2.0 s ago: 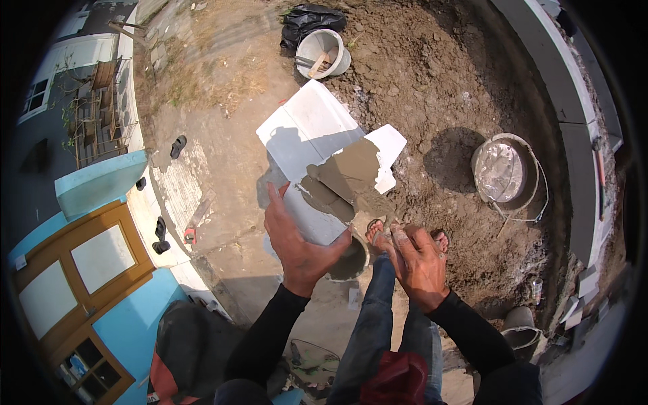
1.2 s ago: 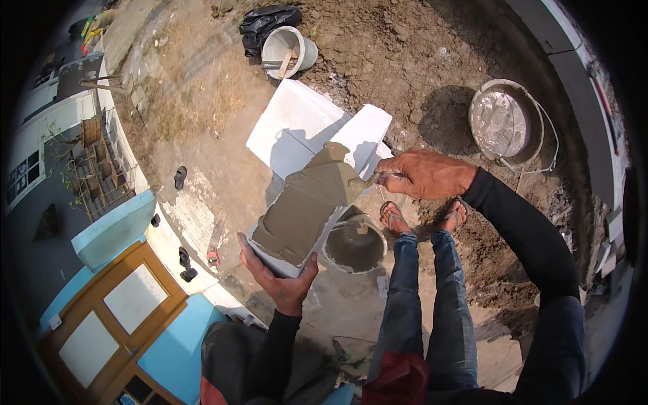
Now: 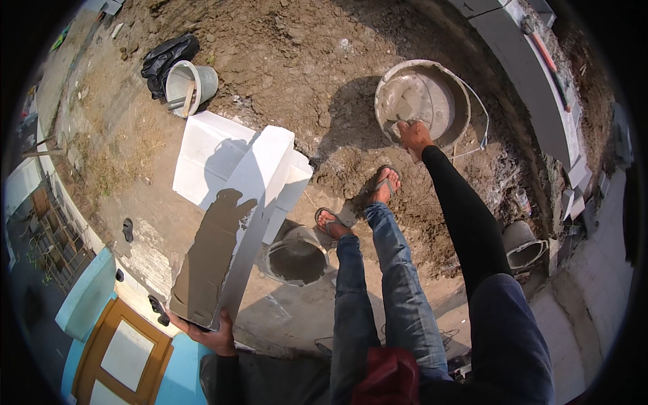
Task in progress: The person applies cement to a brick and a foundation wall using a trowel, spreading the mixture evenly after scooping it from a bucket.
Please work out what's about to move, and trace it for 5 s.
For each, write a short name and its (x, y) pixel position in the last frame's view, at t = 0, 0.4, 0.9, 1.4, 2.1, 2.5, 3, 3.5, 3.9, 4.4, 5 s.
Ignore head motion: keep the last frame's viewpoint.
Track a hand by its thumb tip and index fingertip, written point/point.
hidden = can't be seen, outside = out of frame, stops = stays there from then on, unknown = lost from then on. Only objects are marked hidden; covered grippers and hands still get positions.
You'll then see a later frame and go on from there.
white concrete block: (231, 233) (226, 237) (222, 244) (221, 246) (229, 240) (233, 243) (233, 242) (231, 249) (227, 250) (225, 249) (227, 244)
trowel with wooden handle: (404, 113) (407, 134) (270, 167) (285, 155) (291, 195) (281, 145) (281, 160) (281, 148) (251, 231) (245, 267) (265, 160)
left hand: (222, 309)/(167, 308) (212, 323)/(164, 321) (216, 316)/(165, 309) (222, 315)/(169, 309) (231, 324)/(180, 321) (234, 330)/(181, 332) (236, 331)/(185, 331) (239, 327)/(183, 328) (240, 323)/(182, 319) (237, 319)/(178, 316) (236, 324)/(183, 321)
right hand: (399, 127)/(405, 130) (411, 157)/(411, 166) (309, 194)/(311, 182) (303, 186)/(309, 169) (323, 201)/(328, 203) (300, 137)/(308, 146) (293, 157)/(310, 162) (294, 140)/(305, 156) (266, 214)/(290, 226) (278, 270)/(282, 264) (284, 159)/(290, 149)

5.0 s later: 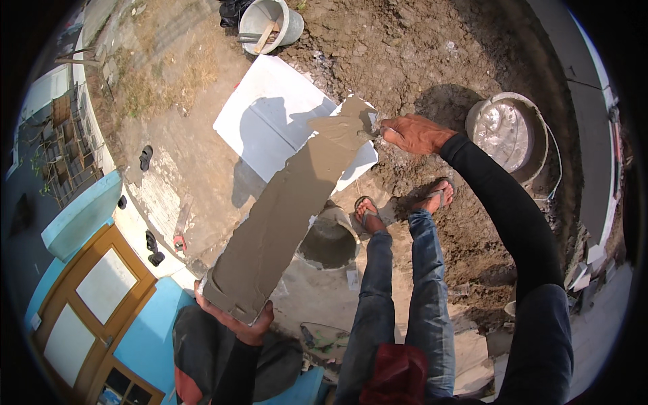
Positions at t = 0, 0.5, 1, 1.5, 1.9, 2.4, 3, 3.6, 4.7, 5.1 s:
white concrete block: (287, 206) (291, 207) (294, 202) (300, 200) (289, 208) (288, 214) (289, 210) (297, 190) (303, 173) (321, 167)
trowel with wooden handle: (354, 128) (389, 120) (415, 136) (411, 117) (412, 135) (341, 166) (340, 130) (383, 195) (484, 163) (512, 197)
left hand: (266, 301)/(202, 283) (264, 306)/(195, 288) (264, 299)/(199, 281) (266, 297)/(200, 277) (266, 305)/(195, 289) (272, 302)/(208, 279) (272, 296)/(198, 277) (266, 273)/(183, 249) (230, 236)/(162, 218) (235, 200)/(165, 178)
right hand: (382, 136)/(383, 127) (403, 119)/(414, 136) (423, 138)/(429, 150) (417, 126)/(424, 130) (422, 134)/(423, 146) (364, 158)/(376, 180) (367, 131)/(375, 130) (419, 203)/(416, 218) (477, 188)/(475, 185) (501, 216)/(495, 208)

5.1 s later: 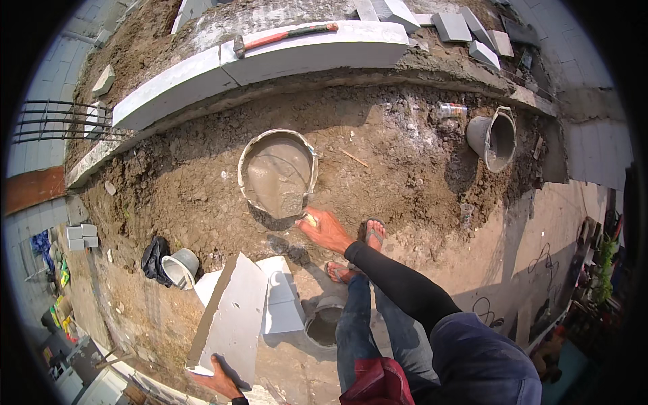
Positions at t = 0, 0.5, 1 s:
white concrete block: (233, 316) (253, 305) (277, 305)
trowel with wooden handle: (295, 205) (416, 133) (395, 66)
left hand: (212, 356)/(187, 367) (267, 324)/(243, 318) (279, 315)/(273, 310)
right hand: (299, 225)/(306, 218) (424, 155)/(421, 152) (403, 88)/(406, 84)

